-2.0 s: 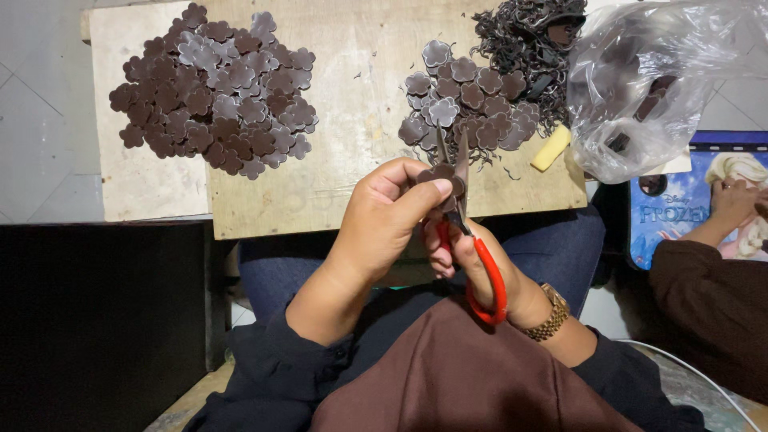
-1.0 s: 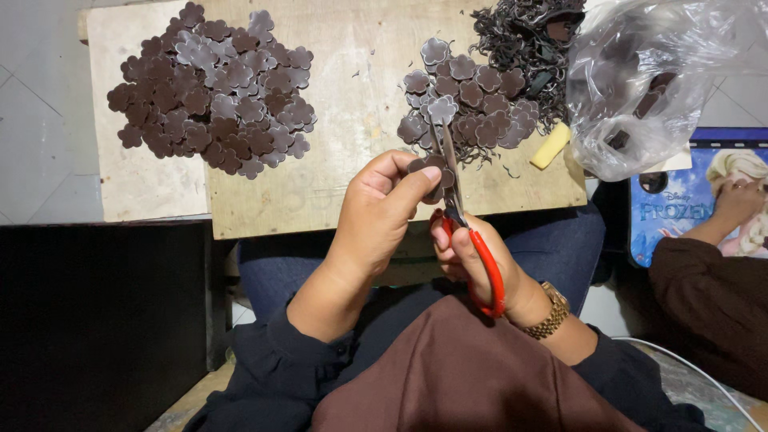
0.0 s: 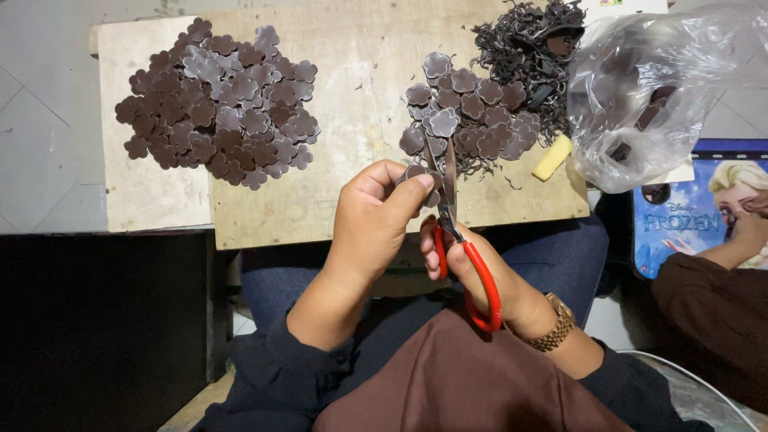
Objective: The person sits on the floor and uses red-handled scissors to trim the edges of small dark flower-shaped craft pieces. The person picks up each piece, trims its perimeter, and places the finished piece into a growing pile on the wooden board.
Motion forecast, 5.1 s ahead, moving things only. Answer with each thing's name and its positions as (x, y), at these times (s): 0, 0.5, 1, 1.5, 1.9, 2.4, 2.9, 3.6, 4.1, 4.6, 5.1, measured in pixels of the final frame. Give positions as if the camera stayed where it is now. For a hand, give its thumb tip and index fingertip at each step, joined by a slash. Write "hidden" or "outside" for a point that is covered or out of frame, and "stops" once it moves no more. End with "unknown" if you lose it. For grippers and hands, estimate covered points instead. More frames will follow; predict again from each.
left hand: (422, 181)/(420, 190) (420, 182)/(418, 191) (419, 181)/(418, 190) (419, 181)/(417, 189) (419, 182)/(416, 191) (417, 175)/(417, 180) (418, 176)/(418, 178) (415, 177)/(406, 157) (422, 182)/(409, 164) (414, 178)/(399, 160) (418, 182)/(397, 164)
right hand: (456, 251)/(422, 248) (456, 253)/(418, 246) (457, 249)/(426, 258) (457, 248)/(428, 261) (456, 247)/(441, 267) (454, 246)/(443, 262) (454, 248)/(439, 260) (453, 247)/(445, 262) (455, 249)/(442, 261) (454, 250)/(444, 261) (454, 257)/(436, 260)

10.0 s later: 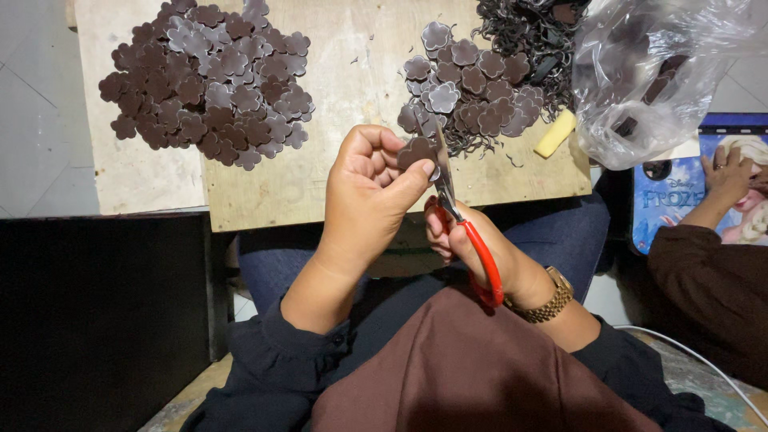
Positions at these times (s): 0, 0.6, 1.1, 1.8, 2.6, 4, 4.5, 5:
dark brown flower-shaped piece: (418, 157) (423, 160) (420, 158) (418, 163) (432, 171) (404, 169) stops
left hand: (426, 164)/(402, 147) (429, 167)/(405, 148) (425, 160)/(404, 145) (415, 159)/(414, 157) (427, 169)/(419, 163) (412, 167)/(406, 167) stops
right hand: (458, 229)/(433, 235) (458, 230)/(427, 227) (456, 232)/(427, 220) (471, 232)/(423, 210) (477, 227)/(423, 219) (453, 236)/(423, 229) (458, 233)/(431, 236) (453, 230)/(433, 238)

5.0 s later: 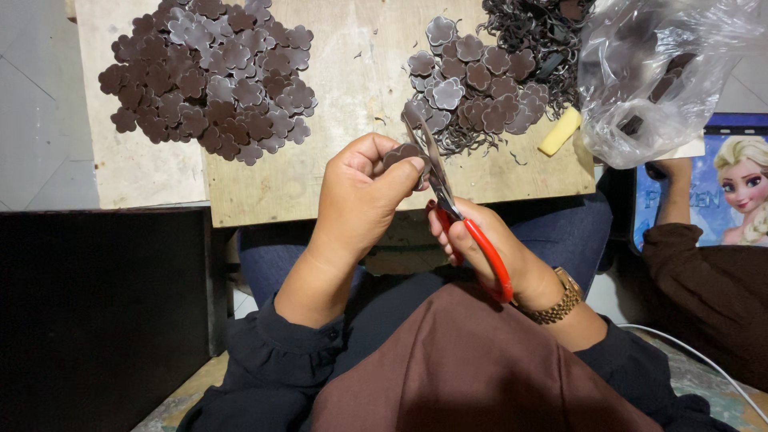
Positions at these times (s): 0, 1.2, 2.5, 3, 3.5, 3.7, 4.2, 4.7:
dark brown flower-shaped piece: (407, 164) (410, 159) (417, 152) (417, 153) (416, 154) (416, 154) (425, 171) (432, 175)
left hand: (416, 161)/(411, 163) (419, 164)/(411, 154) (418, 162)/(400, 135) (420, 162)/(396, 136) (418, 161)/(394, 138) (415, 160)/(393, 139) (425, 174)/(419, 167) (430, 172)/(427, 174)
right hand: (456, 227)/(435, 235) (456, 227)/(443, 239) (461, 233)/(435, 233) (463, 228)/(434, 236) (457, 226)/(444, 241) (456, 227)/(443, 242) (467, 241)/(428, 238) (475, 237)/(425, 229)

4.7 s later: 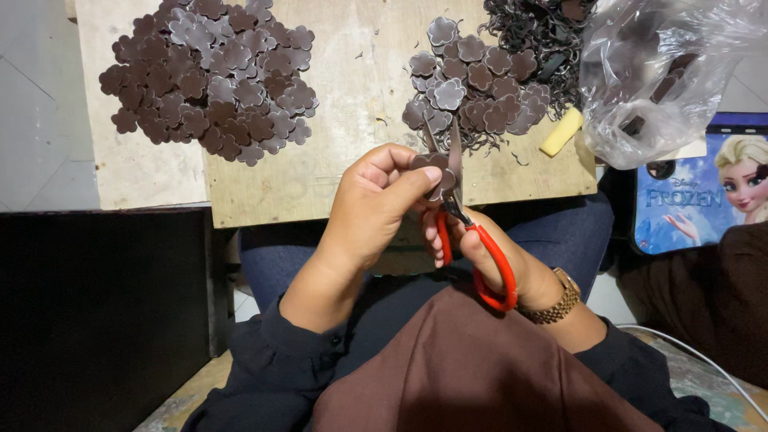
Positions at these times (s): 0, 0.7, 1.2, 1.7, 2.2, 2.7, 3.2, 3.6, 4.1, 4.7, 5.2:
dark brown flower-shaped piece: (433, 175) (433, 168) (424, 165) (416, 162) (407, 150) (410, 159) (411, 161) (411, 161) (411, 161) (418, 163) (419, 163)
left hand: (431, 172)/(428, 174) (430, 164)/(425, 164) (422, 160)/(418, 160) (414, 157)/(411, 156) (405, 151)/(407, 151) (412, 159)/(409, 161) (414, 161)/(411, 164) (415, 161)/(412, 162) (414, 161)/(411, 162) (422, 165)/(419, 164) (422, 165)/(420, 164)
right hand: (476, 238)/(426, 229) (456, 220)/(439, 235) (460, 222)/(447, 240) (455, 222)/(448, 243) (454, 213)/(438, 228) (454, 236)/(428, 236) (453, 232)/(430, 238) (450, 229)/(431, 239) (453, 227)/(443, 245) (459, 231)/(434, 237) (463, 236)/(433, 235)

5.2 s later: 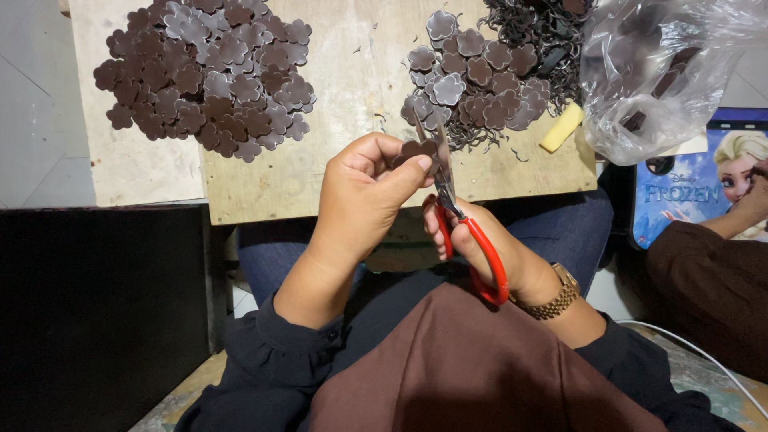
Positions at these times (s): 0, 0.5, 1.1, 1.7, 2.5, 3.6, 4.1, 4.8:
dark brown flower-shaped piece: (418, 160) (413, 156) (411, 154) (415, 152) (418, 157) (425, 170) (425, 174) (432, 173)
left hand: (421, 161)/(419, 160) (416, 158)/(414, 150) (417, 160)/(402, 142) (405, 151)/(398, 148) (415, 161)/(404, 153) (423, 164)/(413, 159) (421, 167)/(419, 164) (426, 169)/(422, 166)
right hand: (462, 233)/(432, 233) (460, 225)/(441, 237) (457, 232)/(441, 240) (459, 229)/(436, 238) (457, 224)/(439, 236) (467, 240)/(417, 220) (462, 234)/(421, 229) (458, 219)/(432, 231)

